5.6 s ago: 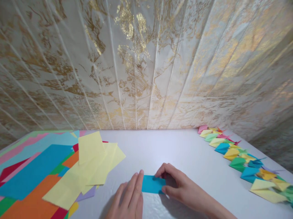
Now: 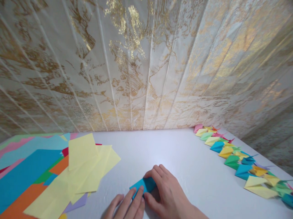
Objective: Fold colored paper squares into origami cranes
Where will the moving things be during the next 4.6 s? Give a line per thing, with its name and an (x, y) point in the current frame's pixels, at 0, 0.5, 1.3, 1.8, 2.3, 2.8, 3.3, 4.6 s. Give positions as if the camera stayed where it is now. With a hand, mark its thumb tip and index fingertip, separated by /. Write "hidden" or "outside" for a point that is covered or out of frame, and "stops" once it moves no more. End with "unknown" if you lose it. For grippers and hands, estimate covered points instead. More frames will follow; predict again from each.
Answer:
small folded blue origami paper: (143, 187) (143, 188) (147, 164) (135, 181) (138, 182) (137, 184) (139, 173) (148, 173)
right hand: (148, 194)/(145, 184) (160, 193)/(146, 172) (154, 165)/(155, 168) (146, 181)/(141, 177) (147, 178)/(144, 180) (143, 182)/(143, 186) (149, 170)/(150, 175) (148, 174)/(148, 170)

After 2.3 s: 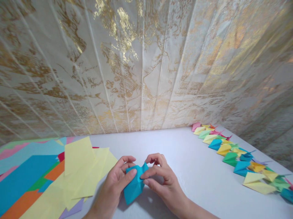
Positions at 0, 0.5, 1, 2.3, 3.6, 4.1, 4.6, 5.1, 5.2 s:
small folded blue origami paper: (135, 184) (134, 186) (136, 175) (145, 174) (143, 183) (139, 179) (138, 179) (139, 181) (139, 181)
left hand: (136, 168)/(132, 161) (138, 169)/(135, 162) (138, 173)/(139, 169) (140, 175)/(141, 177) (140, 173)/(138, 178) (137, 170)/(135, 176) (137, 169)/(135, 176) (138, 171)/(135, 179) (137, 172)/(135, 180)
right hand: (143, 180)/(141, 182) (140, 184)/(140, 188) (146, 171)/(147, 177) (145, 175)/(145, 171) (144, 173)/(146, 176) (145, 177)/(146, 175) (145, 176)/(146, 177) stops

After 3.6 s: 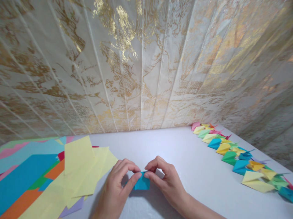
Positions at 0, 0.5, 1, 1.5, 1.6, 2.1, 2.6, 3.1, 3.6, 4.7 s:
small folded blue origami paper: (142, 181) (138, 178) (138, 178) (138, 180) (138, 180) (138, 181) (139, 181) (139, 181) (143, 167) (144, 171)
right hand: (144, 172)/(145, 174) (144, 175)/(145, 174) (145, 175)/(145, 175) (145, 174)/(147, 178) (145, 174)/(146, 176) (143, 175)/(145, 180) (142, 173)/(143, 180) (142, 177)/(143, 183) (150, 167)/(153, 175) (147, 174)/(146, 176)

